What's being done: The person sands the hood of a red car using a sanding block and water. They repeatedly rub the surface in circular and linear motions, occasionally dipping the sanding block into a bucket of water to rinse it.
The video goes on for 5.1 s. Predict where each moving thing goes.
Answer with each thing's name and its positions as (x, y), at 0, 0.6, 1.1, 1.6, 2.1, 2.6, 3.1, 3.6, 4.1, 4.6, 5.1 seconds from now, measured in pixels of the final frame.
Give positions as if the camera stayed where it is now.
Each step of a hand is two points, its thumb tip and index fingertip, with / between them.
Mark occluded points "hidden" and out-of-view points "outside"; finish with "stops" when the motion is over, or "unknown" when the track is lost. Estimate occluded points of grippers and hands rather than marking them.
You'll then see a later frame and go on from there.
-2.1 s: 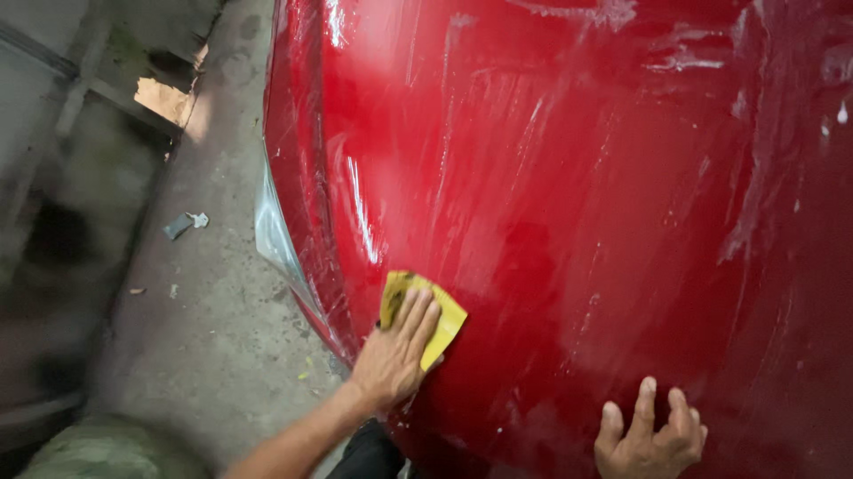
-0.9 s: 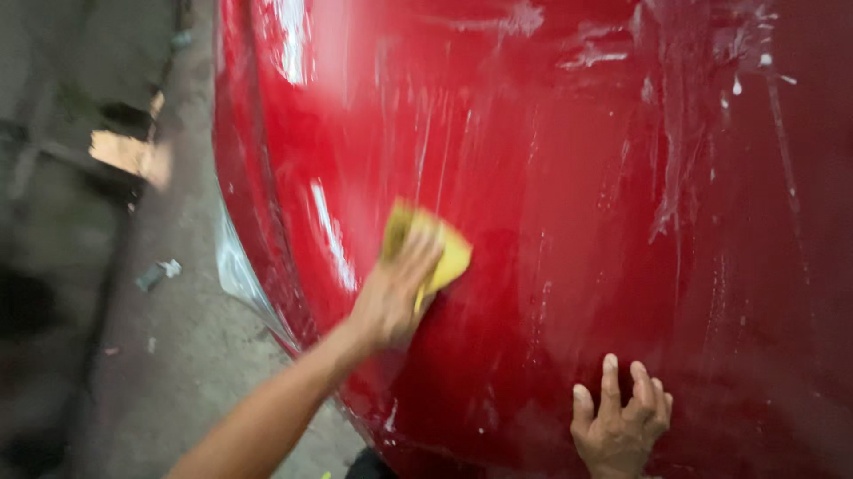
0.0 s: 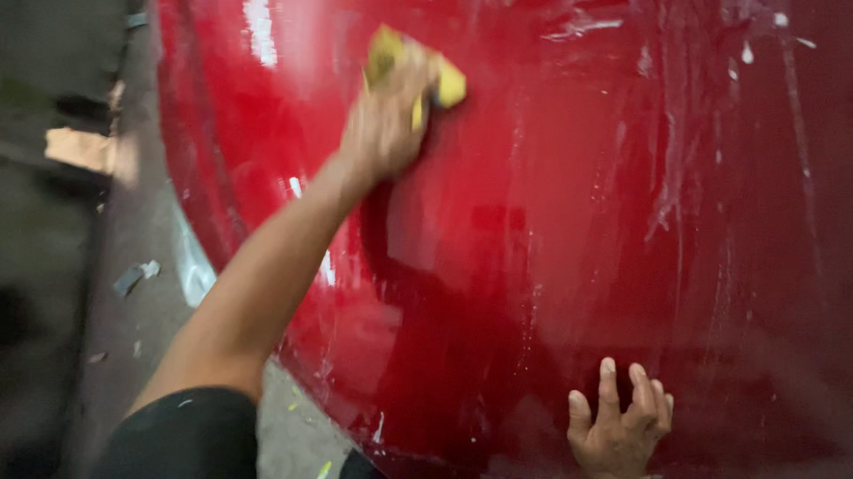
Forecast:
yellow and gray sandpaper sheet: (413, 76) (445, 162) (470, 384) (517, 177) (550, 16) (523, 86) (528, 224) outside outside outside outside
left hand: (415, 111)/(428, 76) (437, 194)/(460, 156) (465, 391)/(486, 341) (522, 215)/(528, 168) (559, 54)/(582, 10) (524, 109)/(543, 77) (535, 248)/(560, 214) (499, 473)/(492, 467) outside outside outside
right hand: (574, 393)/(607, 367) (572, 389)/(604, 361) (569, 380)/(600, 351) (563, 369)/(593, 341) (566, 385)/(595, 357) (564, 383)/(594, 352) (569, 371)/(600, 339) outside outside outside outside

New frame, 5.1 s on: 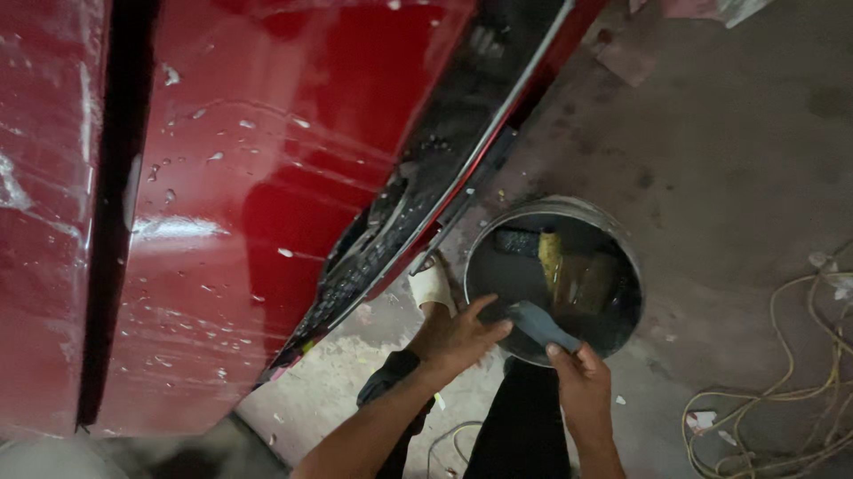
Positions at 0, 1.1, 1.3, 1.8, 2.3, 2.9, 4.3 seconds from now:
yellow and gray sandpaper sheet: (540, 326) (539, 312) (542, 297) (538, 304) (536, 305) (541, 280) (80, 156)
left hand: (514, 324)/(500, 297) (532, 304)/(531, 300) (528, 301)/(533, 300) (461, 324)/(463, 311) (405, 284)/(405, 265) (394, 305)/(382, 274) (194, 182)/(117, 67)
right hand: (544, 333)/(541, 332) (535, 300)/(537, 291) (531, 286)/(534, 279) (540, 274)/(558, 265) (535, 290)/(547, 284) (539, 271)/(544, 255) (11, 152)/(94, 78)

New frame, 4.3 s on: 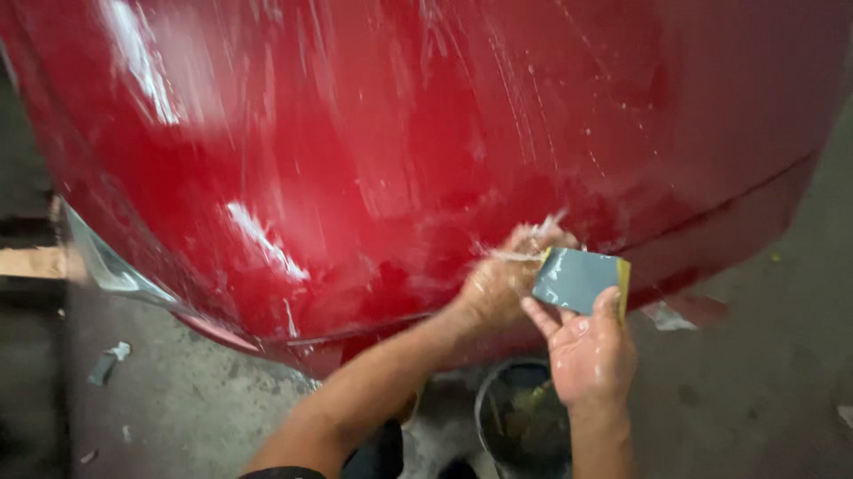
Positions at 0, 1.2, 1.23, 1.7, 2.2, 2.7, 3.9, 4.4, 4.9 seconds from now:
yellow and gray sandpaper sheet: (581, 281) (589, 221) (588, 220) (464, 252) (497, 264) (554, 259) (703, 203) (702, 203) (663, 214)
left hand: (546, 287)/(571, 248) (439, 179)/(416, 125) (440, 179)/(416, 125) (440, 179)/(417, 123) (433, 177)/(413, 125) (427, 177)/(403, 123) (419, 179)/(393, 131) stops
right hand: (615, 291)/(590, 261) (565, 203)/(629, 189) (566, 201)/(632, 186) (452, 242)/(502, 213) (487, 241)/(551, 218) (548, 245)/(614, 228) (667, 197)/(731, 190) (665, 193)/(732, 180) (620, 218)/(684, 200)

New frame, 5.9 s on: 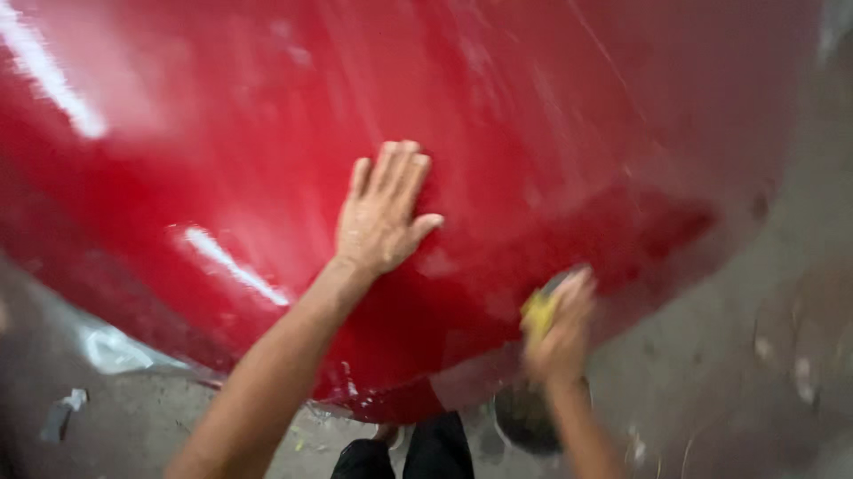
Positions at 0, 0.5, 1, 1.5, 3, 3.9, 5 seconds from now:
yellow and gray sandpaper sheet: (550, 303) (492, 163) (469, 36) (506, 164) (556, 173) outside (543, 168)
left hand: (430, 212)/(402, 146) (273, 165)/(221, 116) (266, 155)/(210, 106) (254, 138)/(200, 87) (247, 139)/(204, 93) (241, 140)/(201, 97) (248, 140)/(205, 91)
right hand: (528, 305)/(562, 269) (482, 193)/(505, 141) (465, 71)/(477, 9) (500, 175)/(503, 118) (540, 181)/(556, 131) (522, 19)/outside (538, 168)/(539, 117)

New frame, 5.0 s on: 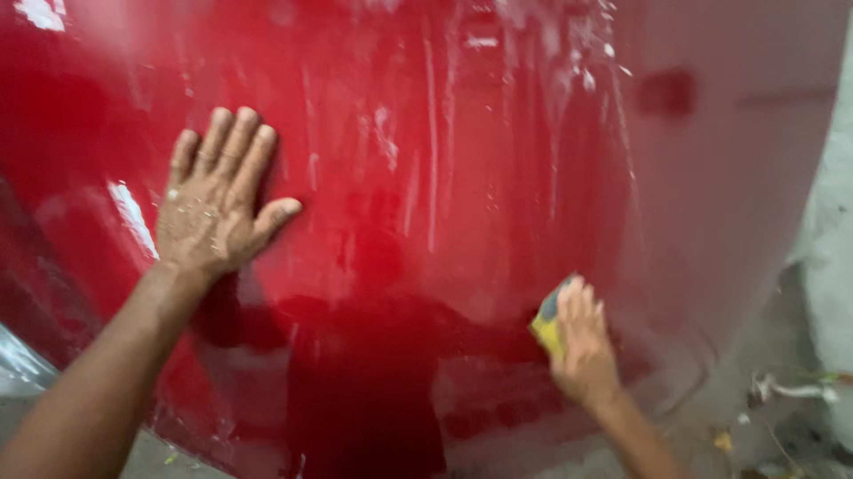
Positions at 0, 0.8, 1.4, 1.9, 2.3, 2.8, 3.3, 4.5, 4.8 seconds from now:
yellow and gray sandpaper sheet: (556, 318) (507, 273) (507, 250) (499, 250) (497, 27) (523, 221) (506, 308) (482, 144) (469, 431)
right hand: (551, 316)/(568, 272) (499, 266)/(505, 229) (505, 255)/(515, 211) (488, 251)/(501, 203) (488, 55)/outside (530, 231)/(534, 189) (495, 308)/(523, 265) (479, 183)/(497, 137) (453, 415)/(474, 370)

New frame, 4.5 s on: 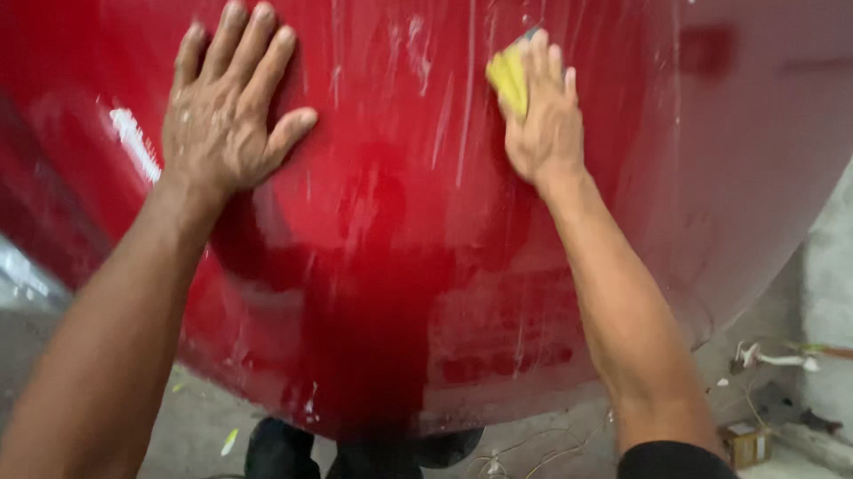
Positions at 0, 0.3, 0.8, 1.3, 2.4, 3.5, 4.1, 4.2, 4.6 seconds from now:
yellow and gray sandpaper sheet: (514, 75) (477, 372) (498, 192) (526, 16) (510, 155) (489, 175) (500, 47) (494, 213) outside
left hand: (316, 111)/(281, 31) (321, 105)/(287, 20) (320, 109)/(288, 27) (329, 113)/(297, 28) (246, 65)/outside (237, 58)/outside stops
right hand: (508, 119)/(532, 67) (462, 356)/(486, 315) (489, 218)/(517, 168) (518, 58)/outside (498, 167)/(516, 117) (481, 181)/(501, 129) (490, 74)/(515, 18) (485, 211)/(504, 159) (497, 18)/outside

